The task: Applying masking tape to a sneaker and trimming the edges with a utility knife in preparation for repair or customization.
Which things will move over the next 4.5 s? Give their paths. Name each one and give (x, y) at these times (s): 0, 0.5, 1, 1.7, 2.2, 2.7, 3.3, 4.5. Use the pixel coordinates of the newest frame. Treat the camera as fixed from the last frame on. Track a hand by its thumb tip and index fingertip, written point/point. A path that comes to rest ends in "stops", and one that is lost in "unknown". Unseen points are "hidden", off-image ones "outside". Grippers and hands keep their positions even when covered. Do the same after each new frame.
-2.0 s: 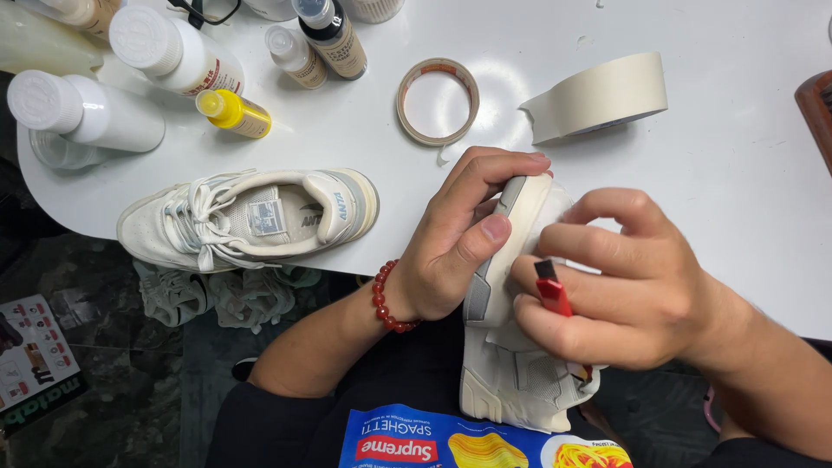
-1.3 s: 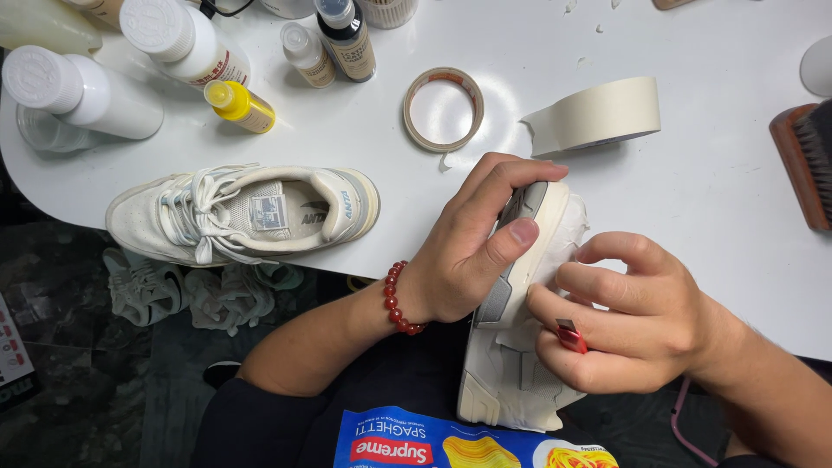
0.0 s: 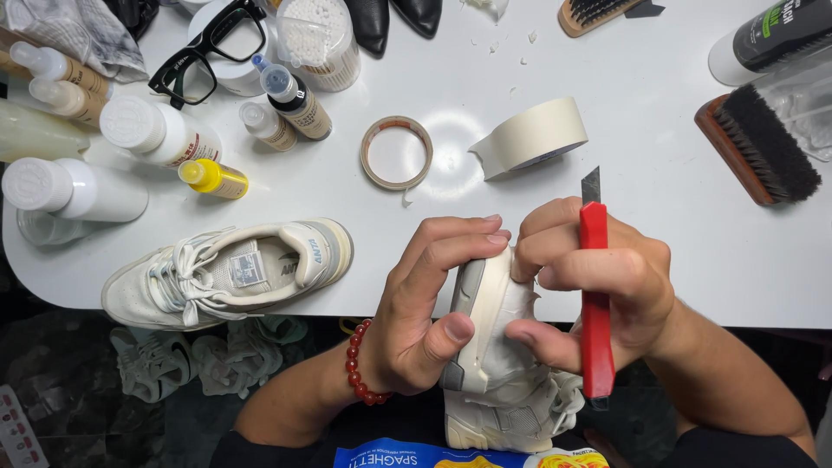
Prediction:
white sneaker with masking tape: (510, 354) (504, 354) (497, 354) (514, 353) (510, 384) (502, 410) (492, 399) (480, 374)
red utility knife: (595, 292) (598, 319) (585, 334) (601, 294) (636, 408) (632, 445) (597, 378) (596, 418)
left hand: (465, 323)/(488, 246) (467, 326)/(495, 252) (475, 319)/(493, 244) (474, 369)/(500, 254) (486, 446)/(504, 323) outside/(501, 385) outside/(473, 340) (461, 449)/(474, 284)
right hand: (506, 322)/(552, 272) (501, 328)/(552, 309) (500, 325)/(540, 318) (510, 369)/(565, 271) (505, 437)/(594, 416) (510, 451)/(564, 462) outside/(566, 371) (477, 447)/(559, 431)

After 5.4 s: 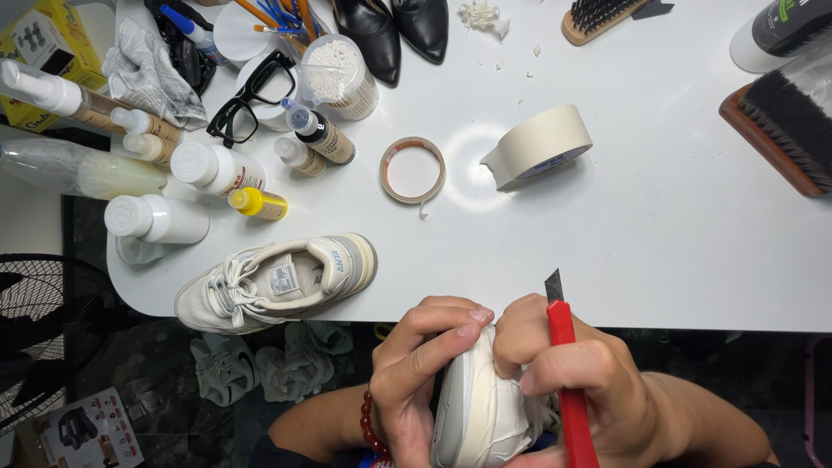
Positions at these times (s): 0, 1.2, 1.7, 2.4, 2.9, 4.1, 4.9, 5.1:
white sneaker with masking tape: (481, 406) (459, 427) (462, 427) (465, 425) (467, 423) (469, 426) (463, 423) (461, 424)
red utility knife: (569, 383) (535, 429) (526, 425) (523, 411) (537, 402) (532, 409) (537, 424) (532, 419)
left hand: outside/(469, 329) outside/(442, 429) outside/(442, 416) outside/(439, 428) outside/(438, 442) outside/(444, 442) outside/(447, 430) outside/(440, 414)
right hand: outside/(534, 387) outside outside/(500, 442) outside/(487, 404) outside/(503, 387) outside/(501, 409) outside outside/(508, 446)

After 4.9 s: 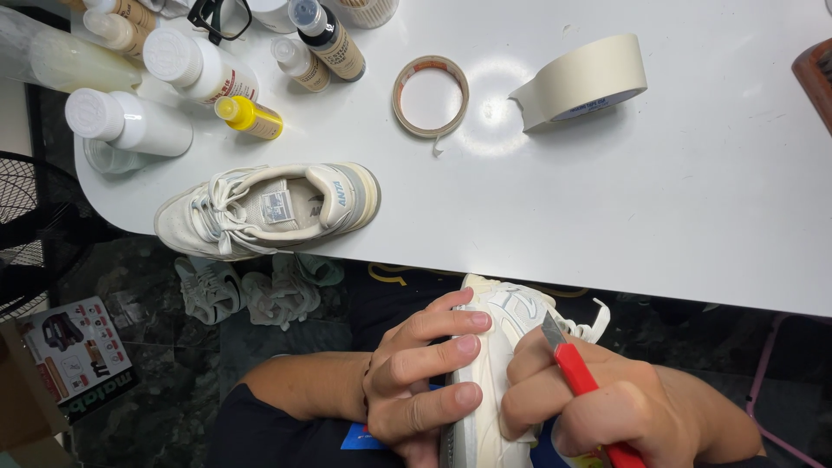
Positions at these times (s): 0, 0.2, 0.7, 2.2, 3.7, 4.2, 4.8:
white sneaker with masking tape: (494, 380) (492, 380) (497, 383) (473, 367) (481, 311) stops
red utility knife: (591, 396) (590, 391) (575, 363) (591, 318) (581, 254) (569, 255) (580, 254)
left hand: outside/(476, 387) outside/(471, 369) outside/(465, 377) (349, 419)/(438, 285) (341, 359)/(422, 238) (342, 368)/(428, 245) (346, 372)/(439, 240)
right hand: outside/(573, 447) outside/(556, 417) (528, 409)/(527, 344) (474, 305)/(513, 288) (508, 256)/(518, 240) (503, 260)/(510, 238) (512, 252)/(522, 232)

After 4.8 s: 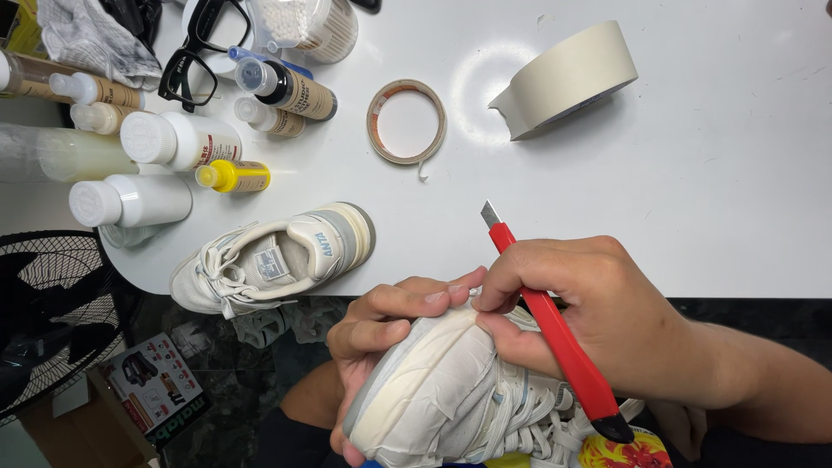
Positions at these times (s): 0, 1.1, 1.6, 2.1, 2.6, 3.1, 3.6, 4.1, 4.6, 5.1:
white sneaker with masking tape: (465, 393) (456, 385) (454, 378) (421, 368) (403, 376) (381, 378) (381, 379) (394, 372) (394, 371) (398, 381)
red utility knife: (555, 329) (556, 331) (586, 317) (620, 355) (574, 401) (500, 382) (485, 377) (501, 371) (514, 371) (497, 363)
left hand: outside/(401, 332) (312, 453)/(374, 327) (312, 380)/(364, 320) (269, 314)/(324, 274) (282, 371)/(328, 285) (255, 375)/(321, 288) (264, 385)/(317, 290) (305, 356)/(333, 281) (319, 335)/(347, 266) (345, 273)/(358, 238)
right hand: (482, 330)/(490, 309) (494, 335)/(492, 310) (510, 343)/(502, 291) (542, 341)/(539, 315) (517, 382)/(529, 350) (476, 386)/(491, 368) (474, 401)/(492, 379) (494, 405)/(512, 379) (501, 399)/(525, 375) (488, 386)/(510, 366)

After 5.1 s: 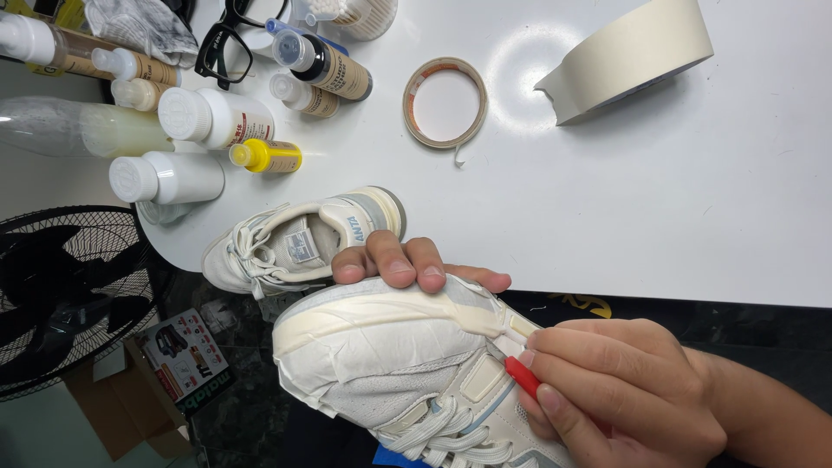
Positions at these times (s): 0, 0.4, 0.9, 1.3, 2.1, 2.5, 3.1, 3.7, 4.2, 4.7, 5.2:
white sneaker with masking tape: (419, 377) (422, 378) (417, 379) (419, 378) (431, 369) (438, 370) (416, 395) (384, 405) (387, 399) (383, 400) (391, 398)
red utility knife: (528, 381) (537, 381) (530, 380) (535, 378) (551, 370) (589, 381) (578, 443) (490, 404) (491, 389) (486, 390) (502, 391)
left hand: (369, 267)/(384, 232) (371, 264)/(387, 230) (371, 264)/(387, 229) (372, 263)/(387, 228) (347, 327)/(386, 250) (329, 344)/(369, 261) (261, 374)/(368, 303) (254, 391)/(349, 322) (258, 385)/(355, 313) (251, 384)/(350, 318) (262, 376)/(359, 319)
right hand: (518, 405)/(542, 385) (530, 401)/(552, 388) (524, 395)/(554, 388) (527, 402)/(549, 383) (535, 384)/(580, 382) (567, 390)/(594, 368) (524, 376)/(536, 379) (470, 404)/(486, 393) (477, 401)/(493, 387) (473, 401)/(488, 393) (488, 406)/(500, 392)

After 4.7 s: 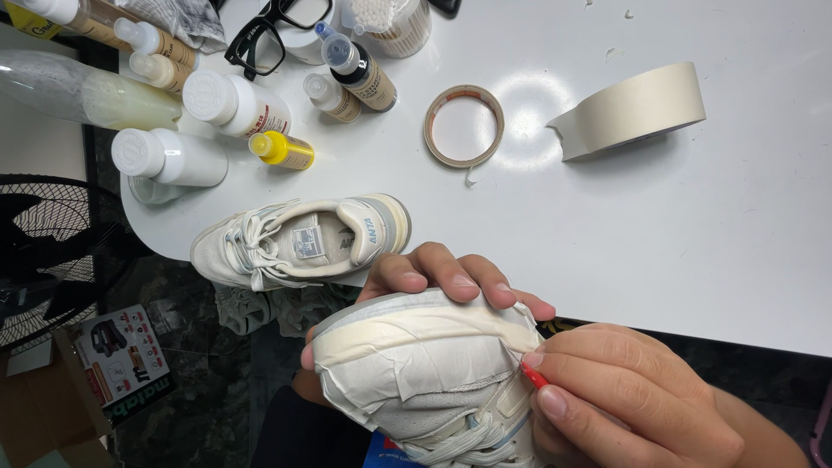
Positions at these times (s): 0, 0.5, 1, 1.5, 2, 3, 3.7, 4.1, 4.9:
white sneaker with masking tape: (435, 381) (440, 381) (439, 382) (458, 391) (464, 425) (586, 101) (580, 80) (578, 95) (581, 98)
red utility knife: (537, 378) (542, 385) (546, 398) (674, 412) (727, 450) outside (672, 282) (654, 285) (643, 282)
left hand: (291, 358)/(412, 295) (301, 352)/(419, 298) (293, 364)/(410, 302) (291, 378)/(387, 291) (376, 451)/(325, 428) (494, 213)/(583, 158) (508, 190)/(586, 165) (506, 196)/(596, 187) (513, 194)/(586, 162)
right hand: (519, 390)/(544, 379) (523, 401)/(544, 383) (534, 414)/(544, 399) (603, 386)/(605, 340) (582, 454)/(678, 372) outside (609, 240)/(629, 223) (591, 246)/(606, 223) (582, 252)/(604, 224)

